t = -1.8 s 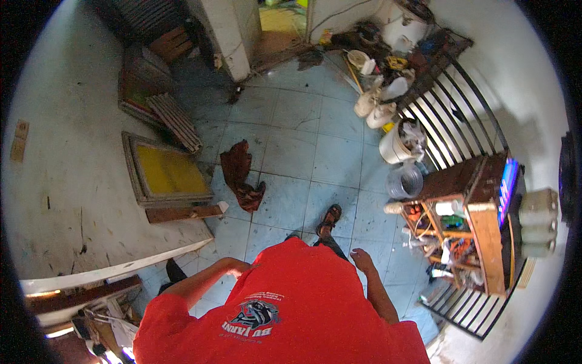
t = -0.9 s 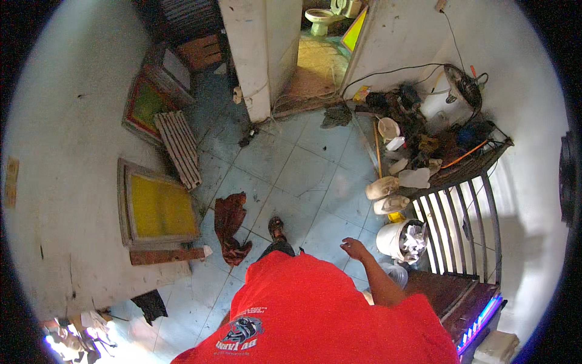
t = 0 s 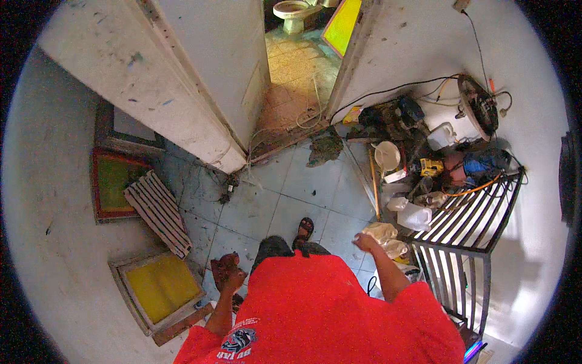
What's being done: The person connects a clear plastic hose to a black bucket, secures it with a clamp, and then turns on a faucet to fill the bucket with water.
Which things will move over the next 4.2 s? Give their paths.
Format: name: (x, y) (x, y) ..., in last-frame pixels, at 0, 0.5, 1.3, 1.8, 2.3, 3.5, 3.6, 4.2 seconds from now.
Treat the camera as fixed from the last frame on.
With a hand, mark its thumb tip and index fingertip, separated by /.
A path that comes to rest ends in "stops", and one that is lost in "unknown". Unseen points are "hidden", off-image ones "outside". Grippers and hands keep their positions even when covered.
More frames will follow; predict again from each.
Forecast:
clear plastic hose with filter end: (296, 126) (296, 126) (296, 126) (296, 126) (311, 126) (279, 14) (280, 11) outside
left hand: (247, 276)/(243, 271) (245, 218)/(244, 214) (289, 139)/(287, 138) (291, 141)/(290, 136) (293, 143)/(294, 142) outside outside outside
right hand: (351, 242)/(355, 237) (335, 182)/(338, 179) (326, 152)/(339, 140) (335, 170)/(349, 160) (330, 150)/(343, 141) (285, 44)/(296, 29) (282, 38)/(292, 24) (295, 3)/(296, 4)

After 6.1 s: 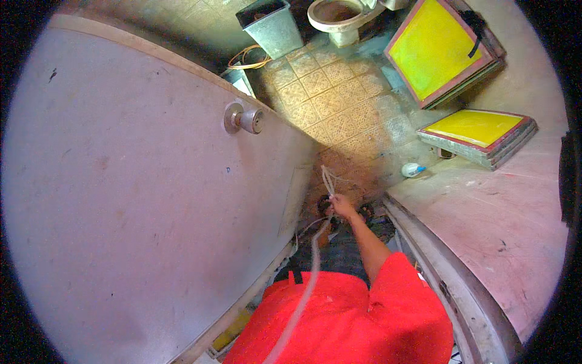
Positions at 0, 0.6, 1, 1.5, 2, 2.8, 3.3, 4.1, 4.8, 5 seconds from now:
clear plastic hose with filter end: (318, 237) (330, 253) (304, 155) (337, 183) (307, 155) (374, 27) outside outside outside (270, 10)
right hand: (330, 199)/(328, 200) (367, 177)/(365, 182) (364, 166)/(360, 169) (298, 193)/(300, 183) (367, 136)/(369, 137) unknown

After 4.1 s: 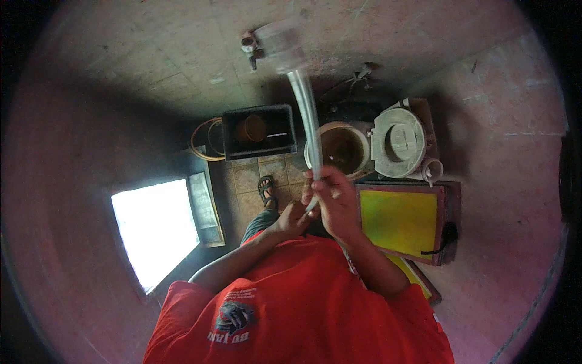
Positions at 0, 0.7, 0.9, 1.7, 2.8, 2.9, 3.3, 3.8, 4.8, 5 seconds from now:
clear plastic hose with filter end: (311, 132) (275, 139) (279, 177) (279, 148) (292, 131) (279, 134) (296, 149) (267, 163) (291, 159) (291, 159)
left hand: (314, 213)/(314, 211) (284, 230)/(280, 230) (283, 225)/(280, 223) (279, 150)/(286, 161) (293, 143)/(294, 146) (286, 150)/(285, 150) (292, 193)/(292, 195) (287, 192)/(287, 191) (239, 200)/(239, 198) (250, 218)/(248, 214)
right hand: (318, 183)/(312, 173) (281, 139)/(273, 141) (279, 148)/(275, 151) (285, 177)/(284, 185) (284, 166)/(285, 170) (279, 167)/(280, 174) (290, 168)/(290, 176) (289, 180)/(289, 184) (437, 167)/(435, 167) (432, 148)/(432, 149)

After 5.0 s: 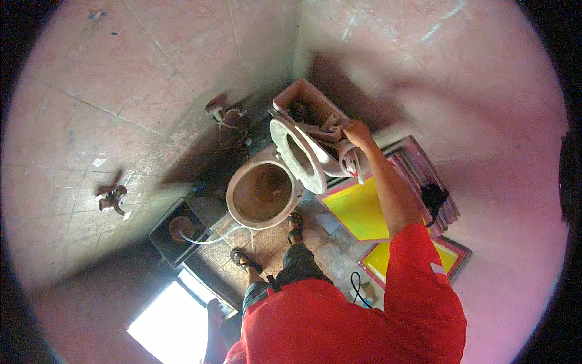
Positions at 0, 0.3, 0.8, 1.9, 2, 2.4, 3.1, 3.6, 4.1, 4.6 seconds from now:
broken ceramic tank lid piece: (325, 130) (318, 137) (319, 135) (320, 124) (319, 125) (320, 128) (320, 118) (304, 90) (255, 168) (201, 247)
left hand: (219, 303)/(217, 299) (233, 307)/(231, 304) (237, 305)/(236, 302) (245, 307)/(245, 305) (246, 308)/(246, 307) (249, 311)/(249, 310) (250, 303)/(252, 302) (243, 253)/(237, 247) (280, 178)/(274, 167) (227, 253)/(227, 250)
right hand: (341, 130)/(345, 129) (327, 131)/(331, 125) (332, 132)/(334, 128) (327, 113)/(336, 117) (327, 113)/(335, 118) (334, 117)/(333, 121) (335, 106)/(336, 109) (337, 72)/(334, 71) (278, 144)/(267, 140) (213, 217)/(206, 208)

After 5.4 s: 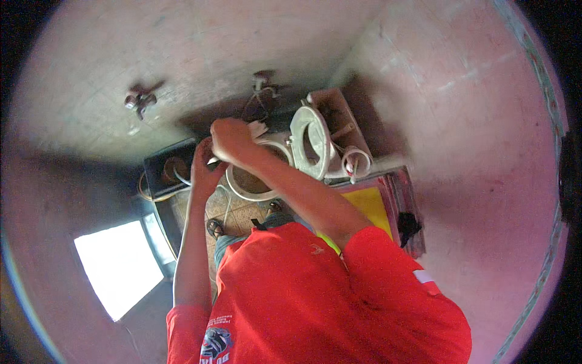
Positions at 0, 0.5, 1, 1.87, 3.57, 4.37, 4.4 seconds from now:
broken ceramic tank lid piece: (250, 133) (244, 177) (237, 180) (222, 161) (200, 164) (147, 212) (148, 212)
black rubber strap: hidden (399, 245) (399, 245) (418, 252) outside (156, 218) (157, 219)
left hand: (225, 161)/(210, 141) (233, 191)/(223, 177) (228, 187)/(217, 168) (204, 150)/(192, 140) (184, 176)/(175, 148) (159, 223)/(152, 207) (160, 223)/(153, 208)
right hand: (217, 142)/(221, 138) (221, 177)/(231, 175) (316, 171)/(314, 166) (421, 255)/(420, 256) (478, 317)/(486, 293) (167, 212)/(167, 202) (169, 213)/(169, 201)

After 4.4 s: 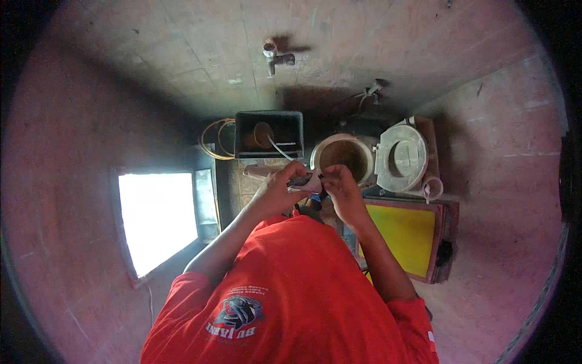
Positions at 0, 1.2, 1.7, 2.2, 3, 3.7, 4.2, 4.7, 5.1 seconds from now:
broken ceramic tank lid piece: (293, 178) (306, 172) (285, 123) (286, 123) (278, 124) (277, 131) (275, 130) (275, 127) (275, 125)
black rubber strap: (322, 191) (321, 192) (295, 154) (291, 134) (285, 134) (283, 138) (284, 135) (285, 129) (285, 128)
left hand: (309, 195)/(304, 176) (310, 172)/(310, 174) (296, 129)/(294, 129) (291, 128)/(290, 129) (283, 131)/(285, 132) (278, 138)/(277, 140) (281, 136)/(280, 137) (282, 128)/(281, 129) (283, 124)/(282, 124)
right hand: (324, 186)/(325, 174) (318, 180)/(321, 165) (301, 136)/(308, 130) (295, 137)/(302, 135) (286, 134)/(292, 130) (282, 138)/(287, 136) (286, 138)/(290, 134) (289, 135)/(292, 131) (287, 131)/(290, 128)

